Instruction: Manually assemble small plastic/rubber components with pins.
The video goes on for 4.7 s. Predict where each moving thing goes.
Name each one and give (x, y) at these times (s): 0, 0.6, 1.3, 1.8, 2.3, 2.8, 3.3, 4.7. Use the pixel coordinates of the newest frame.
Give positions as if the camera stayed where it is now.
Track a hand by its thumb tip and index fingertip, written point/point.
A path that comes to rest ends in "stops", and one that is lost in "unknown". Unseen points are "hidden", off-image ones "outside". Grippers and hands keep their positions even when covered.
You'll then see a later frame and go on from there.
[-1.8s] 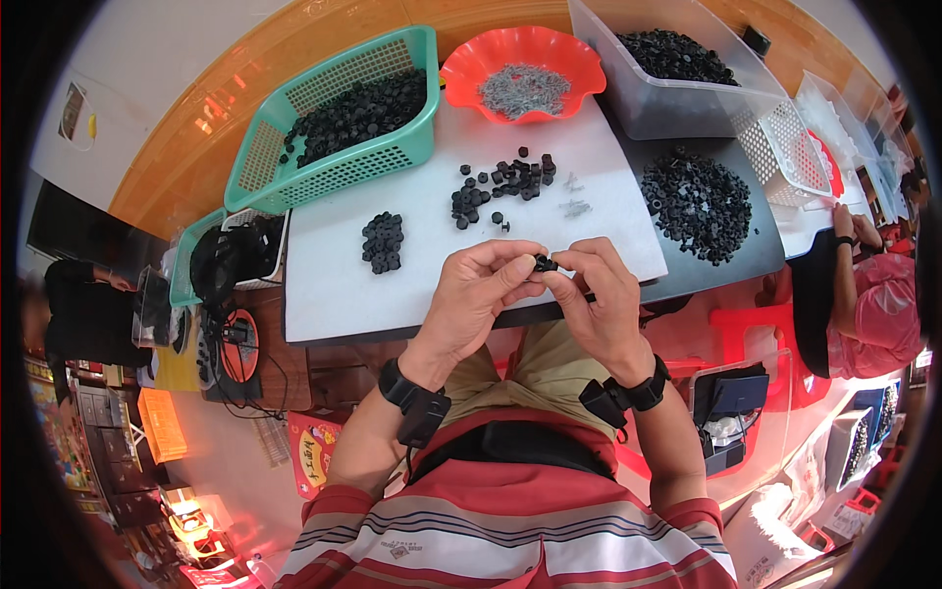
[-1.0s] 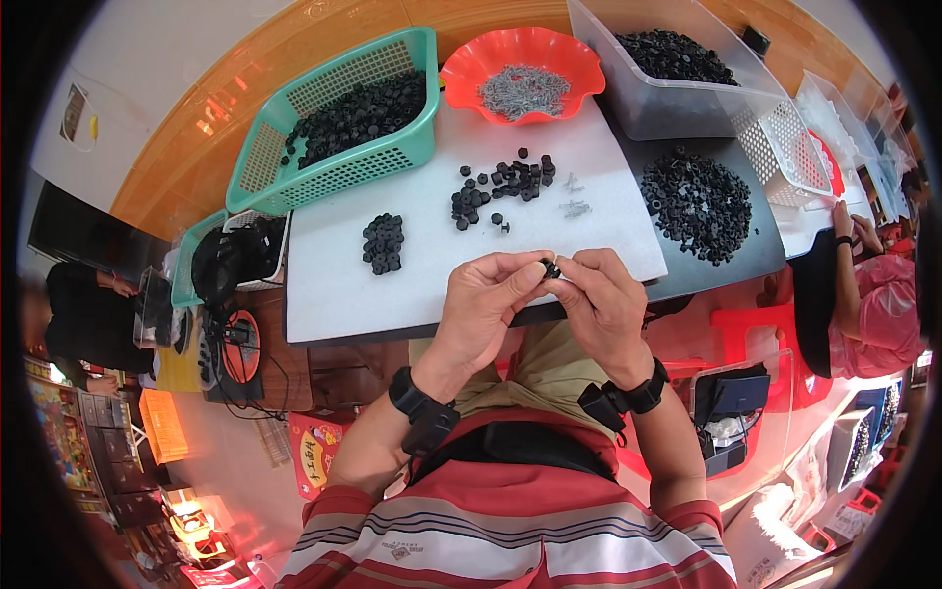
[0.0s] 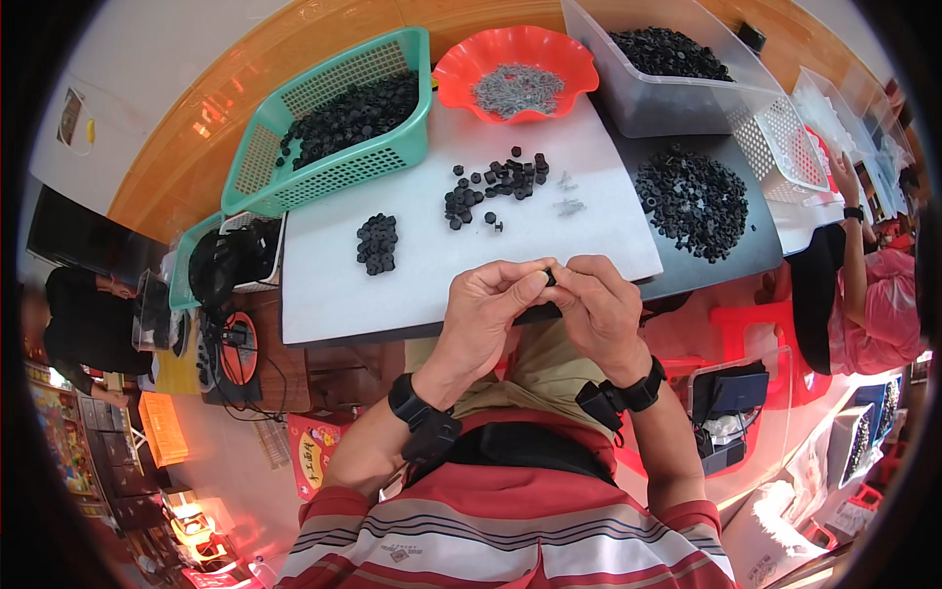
left hand: (534, 277)/(544, 269) (534, 276)/(549, 268) (533, 274)/(546, 267) (538, 278)/(550, 269) (534, 282)/(545, 270) (536, 280)/(549, 272) (536, 277)/(549, 274) (549, 286)/(561, 280)
right hand: (549, 286)/(556, 269) (549, 283)/(559, 272) (550, 287)/(560, 277) (551, 286)/(563, 285) (546, 294)/(559, 281) (548, 296)/(562, 280) (554, 291)/(567, 271) (558, 298)/(571, 282)

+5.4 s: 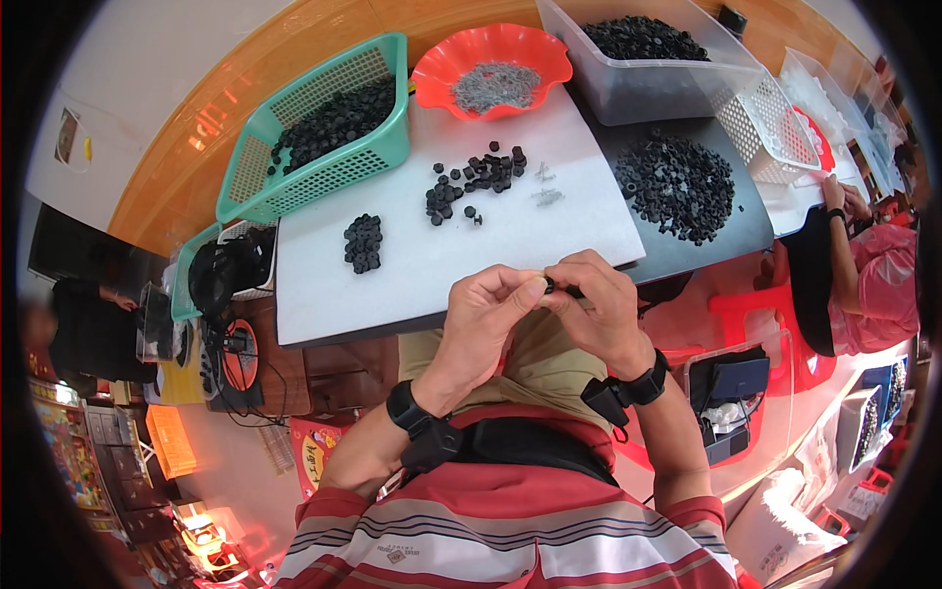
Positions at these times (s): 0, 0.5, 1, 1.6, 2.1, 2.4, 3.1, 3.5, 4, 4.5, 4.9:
black round plastic assembly: (548, 284) (541, 283) (535, 287) (485, 256) (466, 260) (440, 246) hidden hidden hidden hidden hidden
thin metal pin: hidden hidden hidden hidden hidden hidden (555, 199) (531, 261) (517, 297) (515, 290) (523, 267)
left hand: (535, 282)/(543, 280) (526, 278)/(527, 269) (527, 287)/(527, 277) (475, 261)/(483, 249) (472, 276)/(467, 255) (448, 262)/(441, 239) (314, 123)/(308, 110) (497, 251)/(498, 234) (510, 281)/(515, 276) (503, 268)/(508, 265) (485, 234)/(488, 218)
right hand: (540, 295)/(548, 270) (534, 297)/(537, 267) (530, 302)/(532, 279) (552, 242)/(552, 221) (562, 199)/(561, 187) (562, 205)/(567, 200) (571, 203)/(568, 189) (537, 262)/(545, 245) (521, 305)/(518, 290) (520, 294)/(520, 278) (528, 277)/(535, 267)

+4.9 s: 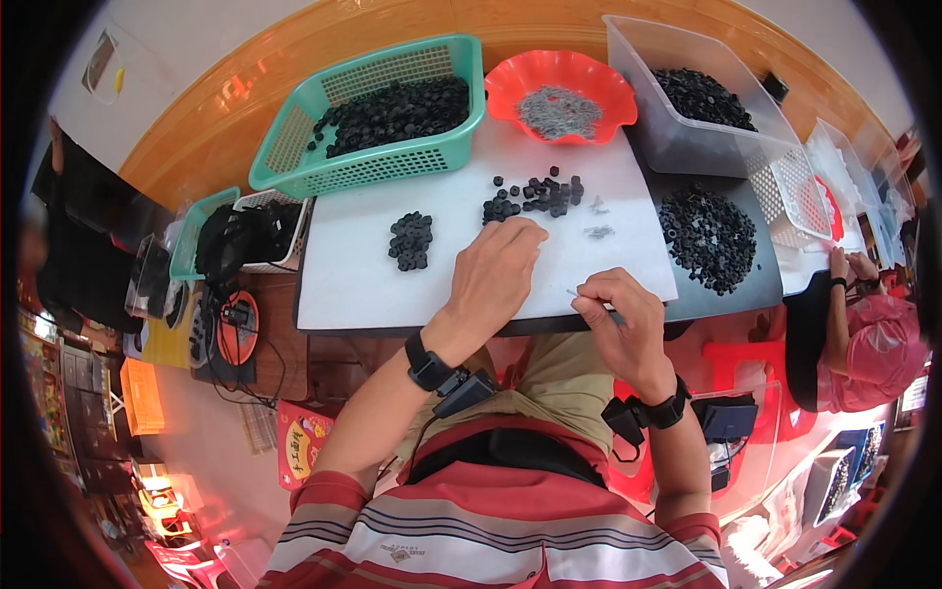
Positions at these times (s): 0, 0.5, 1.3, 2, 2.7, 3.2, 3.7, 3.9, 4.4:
small black wheel with pin: hidden hidden (550, 279) (562, 297) (563, 294) (552, 291) stops
left hand: (534, 253)/(540, 239) (534, 263)/(541, 255) (539, 275)/(557, 266) (551, 295)/(568, 285) (550, 291)/(559, 284) (540, 289)/(547, 283) stops
right hand: (574, 302)/(584, 293) (581, 295)/(590, 289) (572, 295)/(579, 288) (567, 307)/(575, 301) (577, 293)/(577, 277) (603, 200)/(587, 182) (586, 201)/(582, 191) (584, 202)/(580, 191) (581, 217)/(571, 193)

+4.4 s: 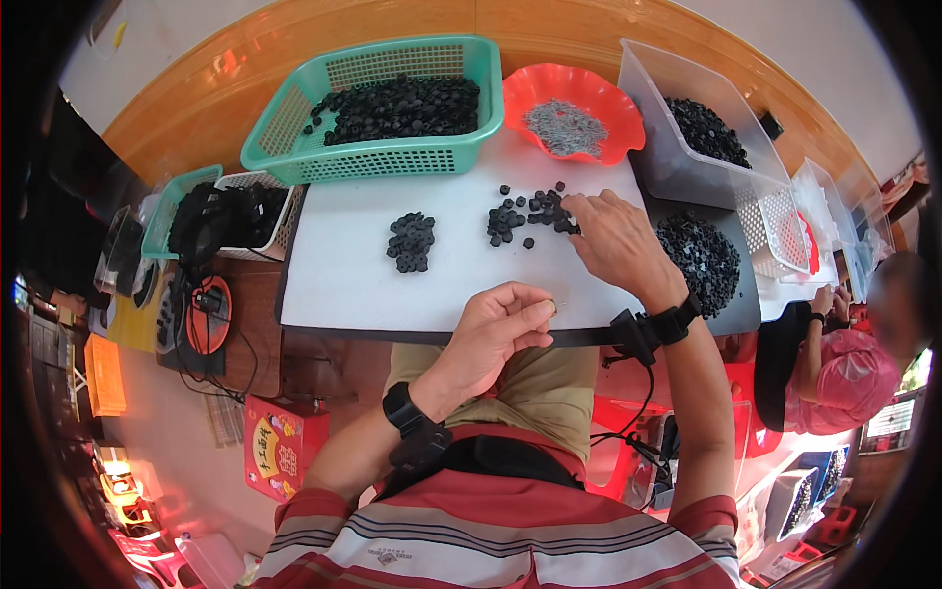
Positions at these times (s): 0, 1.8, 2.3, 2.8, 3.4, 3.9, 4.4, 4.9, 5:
small black wheel with pin: (552, 308) (541, 291) (551, 294) (555, 295) (574, 293) (613, 291) (614, 294) (602, 294) (601, 294)
black round cap: hidden (562, 254) (565, 256) (565, 256) (565, 256) (559, 255) (556, 268) (555, 279) (559, 278)
left hand: (543, 304)/(549, 300) (532, 291)/(538, 284) (540, 291)/(548, 276) (540, 290)/(552, 280) (560, 288)/(564, 282) (560, 265)/(554, 242) (556, 279)/(554, 258) (559, 288)/(557, 275) (562, 284)/(560, 274)
right hand: (582, 234)/(574, 209) (572, 265)/(574, 259) (552, 309)/(558, 288) (553, 309)/(560, 291) (566, 305)/(581, 286) (605, 300)/(621, 285) (607, 304)/(619, 291) (597, 303)/(606, 290) (596, 303)/(605, 290)

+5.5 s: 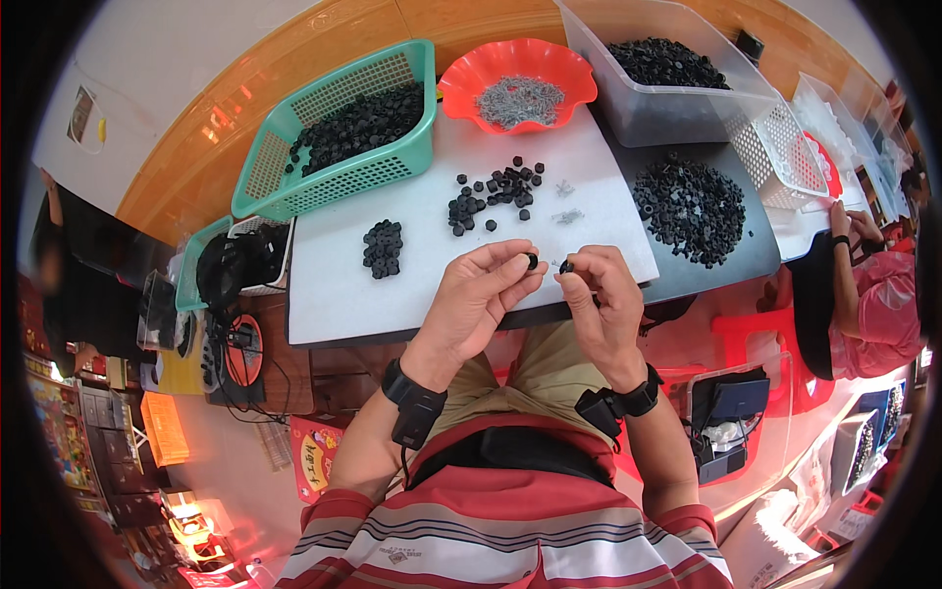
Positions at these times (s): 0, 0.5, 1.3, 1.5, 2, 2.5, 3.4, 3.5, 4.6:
small black wheel with pin: (567, 267) (557, 269) (546, 274) (547, 275) (555, 279) (560, 282) (563, 288) (565, 288) (563, 297)
black round cap: (531, 261) (532, 265) (539, 273) (540, 273) (549, 276) (556, 279) (560, 286) (562, 287) (561, 297)
left hand: (518, 260)/(528, 247) (512, 263)/(527, 250) (518, 269)/(535, 256) (522, 271)/(536, 258) (531, 278)/(545, 267) (539, 280)/(552, 267) (545, 290)/(557, 274) (546, 291)/(558, 274) (550, 295)/(552, 280)
right hand: (561, 278)/(570, 262) (554, 281)/(564, 259) (543, 288)/(550, 265) (543, 289)/(549, 265) (553, 290)/(558, 265) (556, 292)/(563, 269) (561, 298)/(569, 275) (562, 297)/(569, 274) (555, 306)/(558, 278)

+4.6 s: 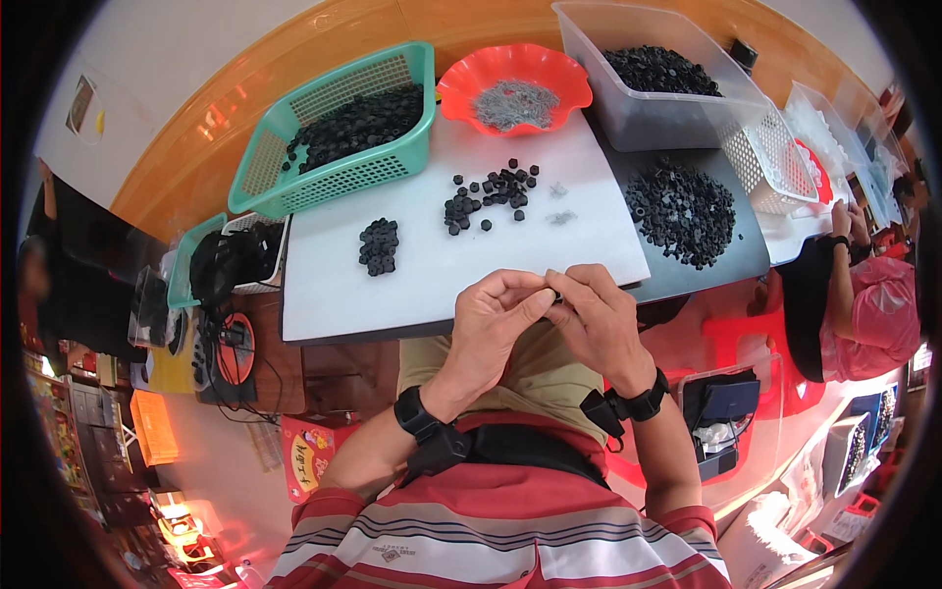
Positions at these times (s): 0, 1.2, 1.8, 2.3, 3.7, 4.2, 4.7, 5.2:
small black wheel with pin: (556, 296) (388, 204) hidden hidden hidden hidden hidden hidden
black round cap: (555, 296) (386, 204) hidden hidden hidden hidden hidden hidden
black round cap: (486, 225) (486, 225) (486, 225) (486, 225) (486, 225) (488, 226) (476, 271) (488, 270)
thin metal pin: hidden hidden hidden hidden (384, 304) (444, 303) (456, 264) hidden
left hand: (544, 293)/(546, 279) (393, 217)/(388, 206) (300, 162)/(298, 154) (311, 200)/(309, 193) (400, 290)/(396, 279) (461, 294)/(460, 279) (460, 268)/(469, 256) (484, 277)/(490, 269)
right hand: (548, 306)/(552, 277) (514, 315)/(511, 294) (518, 325)/(516, 312) (511, 333)/(509, 321) (528, 277)/(526, 263) (501, 233)/(493, 218) (486, 284)/(479, 256) (562, 224)/(558, 214)

